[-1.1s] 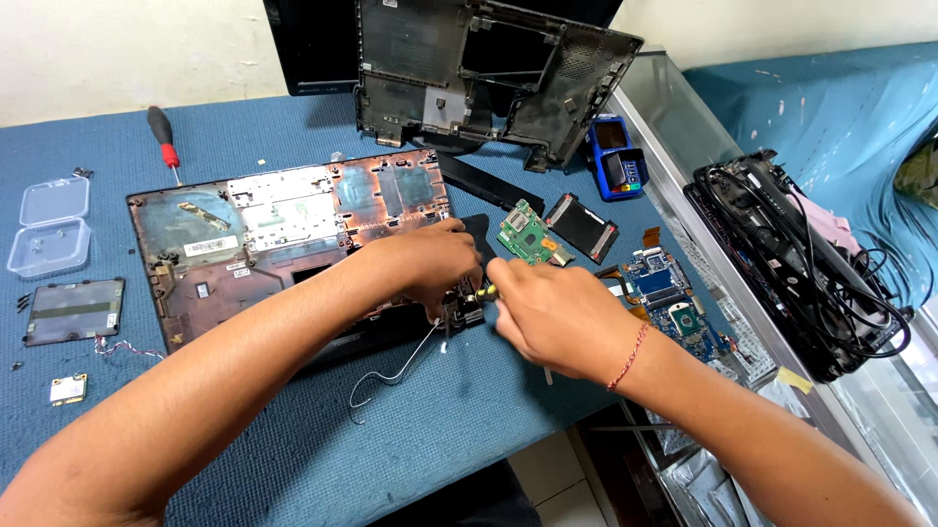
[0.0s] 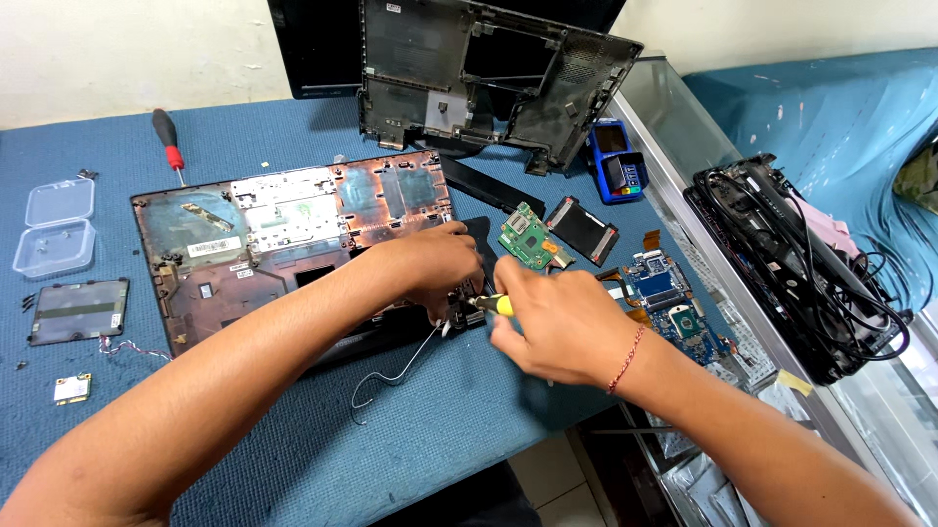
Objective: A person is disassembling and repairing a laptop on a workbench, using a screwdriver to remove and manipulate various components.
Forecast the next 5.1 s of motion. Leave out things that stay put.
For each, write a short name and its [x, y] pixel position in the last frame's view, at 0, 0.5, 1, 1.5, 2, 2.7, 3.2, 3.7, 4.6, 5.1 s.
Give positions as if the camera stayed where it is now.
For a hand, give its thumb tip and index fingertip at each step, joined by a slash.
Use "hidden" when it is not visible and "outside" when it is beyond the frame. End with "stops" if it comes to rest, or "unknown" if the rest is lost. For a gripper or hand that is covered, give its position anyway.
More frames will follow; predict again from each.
yellow and black screwdriver: [500, 305] [501, 293] [545, 291] [603, 292] [540, 322] [494, 362] [503, 354] [488, 364] [549, 326] [511, 304]
copper-lined laptop chassis with cables: [296, 247] [295, 249] [298, 247] [309, 272] [311, 268] [311, 268] [311, 268] [311, 268] [313, 275] [305, 266]
left hand: [437, 312]/[466, 291] [434, 319]/[472, 295] [433, 320]/[477, 292] [434, 335]/[466, 320] [439, 347]/[462, 316] [439, 352]/[434, 342] [421, 342]/[417, 330] [410, 360]/[411, 344] [403, 180]/[371, 134] [403, 156]/[385, 152]
right hand: [495, 306]/[513, 297] [496, 293]/[519, 290] [562, 282]/[584, 305] [608, 326]/[596, 299] [570, 336]/[545, 325] [525, 375]/[507, 355] [534, 376]/[520, 356] [518, 374]/[508, 351] [512, 346]/[522, 335] [464, 320]/[487, 312]

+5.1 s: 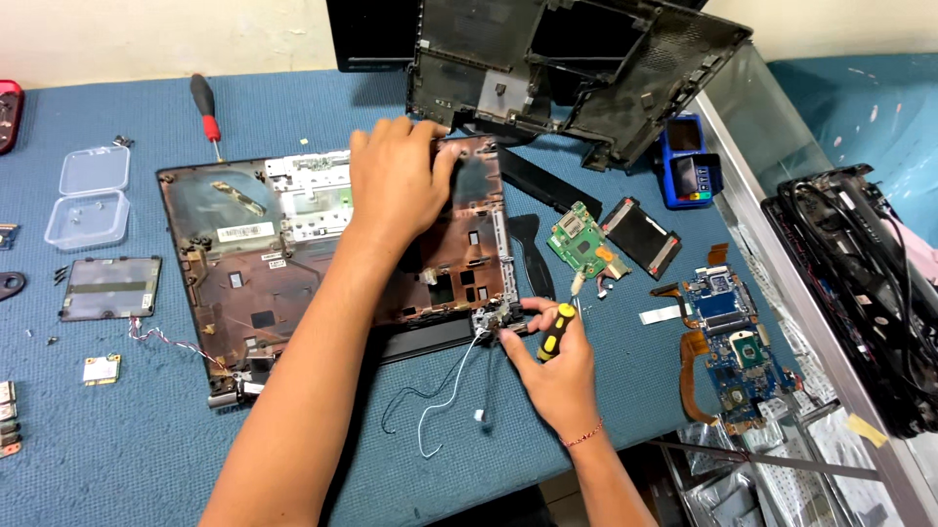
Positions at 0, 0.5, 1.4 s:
left hand: [454, 146]/[435, 140] [476, 146]/[457, 133] [489, 267]/[478, 159]

